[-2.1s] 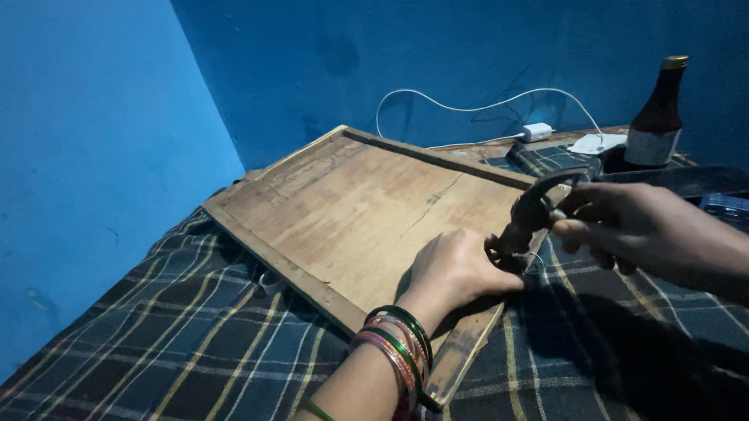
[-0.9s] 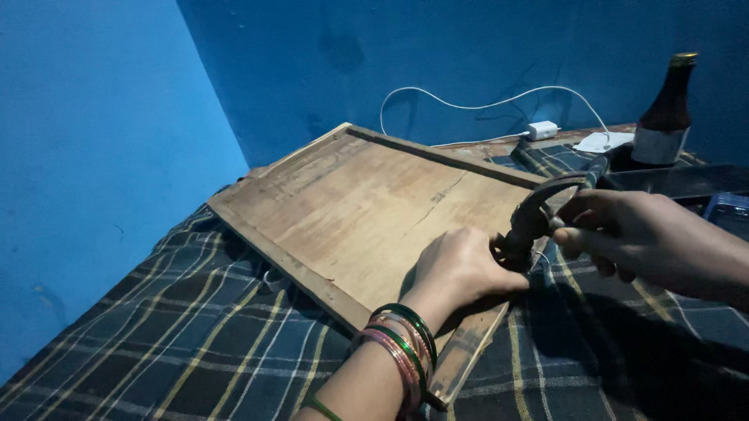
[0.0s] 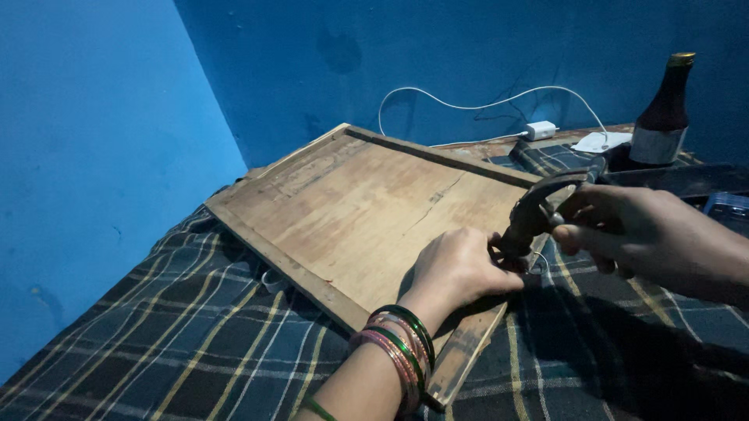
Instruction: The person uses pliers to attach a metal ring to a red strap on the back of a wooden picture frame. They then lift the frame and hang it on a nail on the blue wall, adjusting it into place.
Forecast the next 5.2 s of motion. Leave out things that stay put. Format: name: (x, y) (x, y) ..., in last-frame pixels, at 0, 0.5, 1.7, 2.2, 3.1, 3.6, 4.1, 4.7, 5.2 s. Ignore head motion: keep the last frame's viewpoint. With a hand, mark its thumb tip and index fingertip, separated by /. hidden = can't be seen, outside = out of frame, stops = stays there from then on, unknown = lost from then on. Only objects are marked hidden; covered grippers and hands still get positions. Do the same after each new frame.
left hand: (519, 287)/(502, 260) (518, 285)/(503, 255) (520, 284)/(495, 262) (536, 303)/(494, 219) (530, 307)/(493, 222) (528, 308)/(491, 225) (528, 304)/(492, 225) (523, 306)/(490, 223) (520, 307)/(490, 218)
right hand: (569, 237)/(583, 240) (563, 242)/(561, 221) (552, 241)/(557, 217) (570, 246)/(572, 234) (573, 240)/(573, 223) (561, 243)/(562, 231) (569, 242)/(578, 237) (560, 247)/(568, 236) (568, 247)/(570, 234)

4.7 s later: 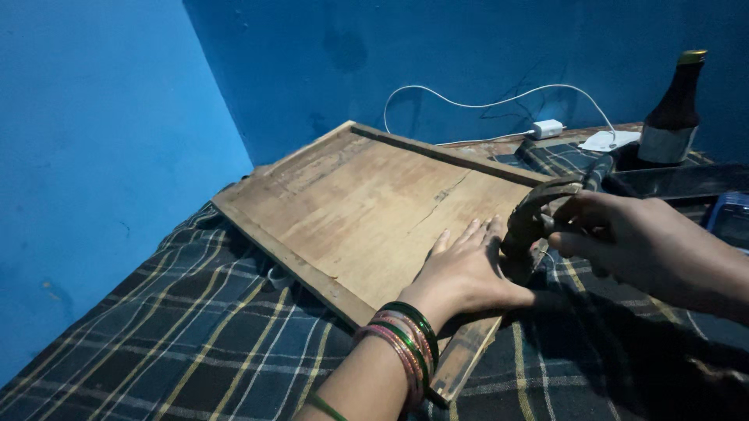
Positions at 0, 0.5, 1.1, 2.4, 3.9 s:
right hand: (565, 245)/(572, 234) (572, 245)/(574, 232) (574, 247)/(578, 231) (569, 241)/(575, 224) (547, 239)/(539, 217)

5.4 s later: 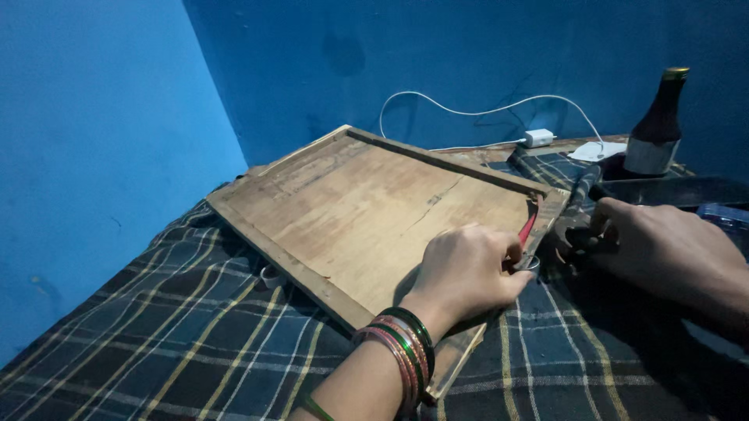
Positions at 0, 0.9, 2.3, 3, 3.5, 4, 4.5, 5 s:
left hand: (528, 279)/(516, 259) (514, 268)/(513, 246) (507, 267)/(515, 252) (498, 268)/(513, 252) (493, 270)/(510, 243) (506, 273)/(514, 253) (504, 262)/(515, 251) (511, 275)/(514, 257)
right hand: (604, 261)/(604, 228) (559, 281)/(548, 261) (529, 268)/(534, 258) (537, 265)/(532, 253) (530, 289)/(534, 266) (528, 281)/(530, 260) (547, 268)/(538, 257) (530, 269)/(534, 264)

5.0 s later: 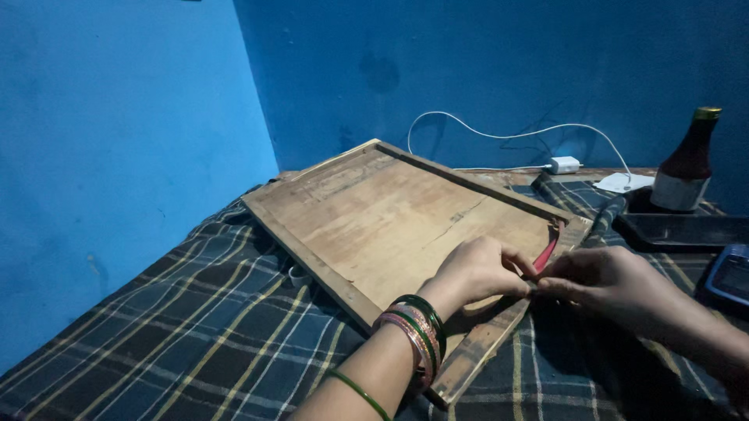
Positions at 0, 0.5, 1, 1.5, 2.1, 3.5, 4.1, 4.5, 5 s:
wooden picture frame: (404, 242) (409, 241) (413, 241) (416, 236) (415, 235) (391, 147) (377, 129) (377, 114) (361, 103)
metal hanging ring: hidden hidden hidden hidden hidden (521, 80) (505, 25) hidden hidden
left hand: (526, 295)/(530, 278) (537, 307)/(526, 276) (541, 293)/(525, 268) (538, 280)/(531, 252) (538, 270)/(528, 245) (519, 105)/(511, 77) (496, 19)/outside (469, 15)/outside (461, 28)/outside
right hand: (545, 291)/(550, 287) (545, 291)/(546, 284) (543, 284)/(547, 274) (539, 263)/(558, 266) (546, 252)/(555, 254) (541, 81)/(528, 74) (532, 15)/(514, 9) outside outside

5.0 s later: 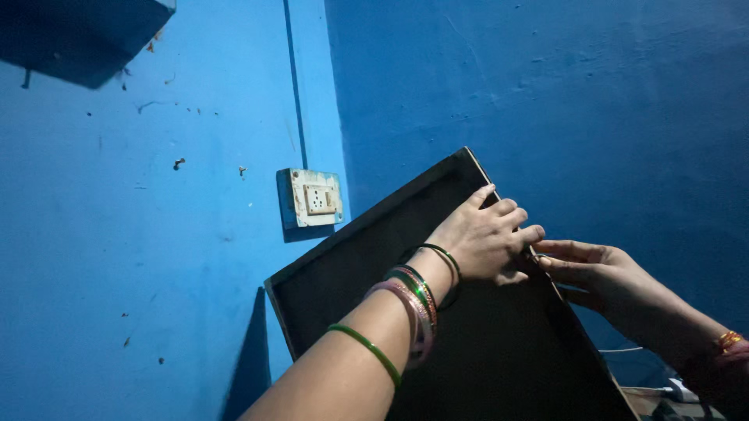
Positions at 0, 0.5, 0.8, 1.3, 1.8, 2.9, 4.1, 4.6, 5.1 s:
wooden picture frame: (451, 327) (401, 305) (395, 298) (353, 307) (305, 301) (230, 310) (222, 294) (218, 288) (218, 280)
metal hanging ring: hidden hidden hidden hidden hidden (255, 188) (228, 196) (230, 200) (225, 194)
left hand: (525, 281)/(539, 228) (501, 257)/(493, 220) (485, 248)/(475, 216) (465, 216)/(460, 211) (358, 208)/(352, 188) (235, 222)/(222, 193) (206, 234)/(201, 194) (183, 212)/(196, 199) (210, 207)/(201, 204)
right hand: (547, 257)/(536, 253) (525, 244)/(516, 246) (506, 235)/(501, 241) (486, 220)/(477, 222) (383, 190)/(380, 193) (253, 189)/(267, 191) (232, 211)/(241, 194) (240, 206)/(245, 198) (228, 193)/(236, 192)

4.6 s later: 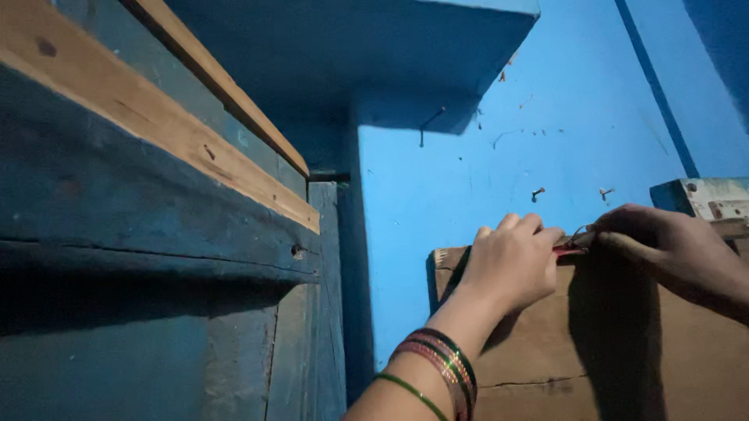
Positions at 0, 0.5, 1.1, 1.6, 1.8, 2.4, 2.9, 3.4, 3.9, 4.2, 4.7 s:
wooden picture frame: (597, 357) (595, 345) stops
left hand: (546, 254)/(555, 237) (579, 246)/(561, 243) (578, 246)/(569, 235) (576, 253)/(562, 240) (576, 251)/(563, 236) (565, 255)/(576, 227) (563, 270)/(575, 231) (574, 249)/(573, 238) (568, 228)/(563, 228) (568, 227)/(564, 227) (563, 241)/(572, 238)
right hand: (603, 242)/(604, 231) (586, 226)/(590, 225) (589, 232)/(590, 231) (586, 251)/(585, 236) (583, 243)/(581, 237) (598, 239)/(590, 230) (601, 254)/(601, 233) (587, 222)/(596, 237) (588, 240)/(592, 241) (587, 242)/(588, 239) (605, 253)/(607, 243)

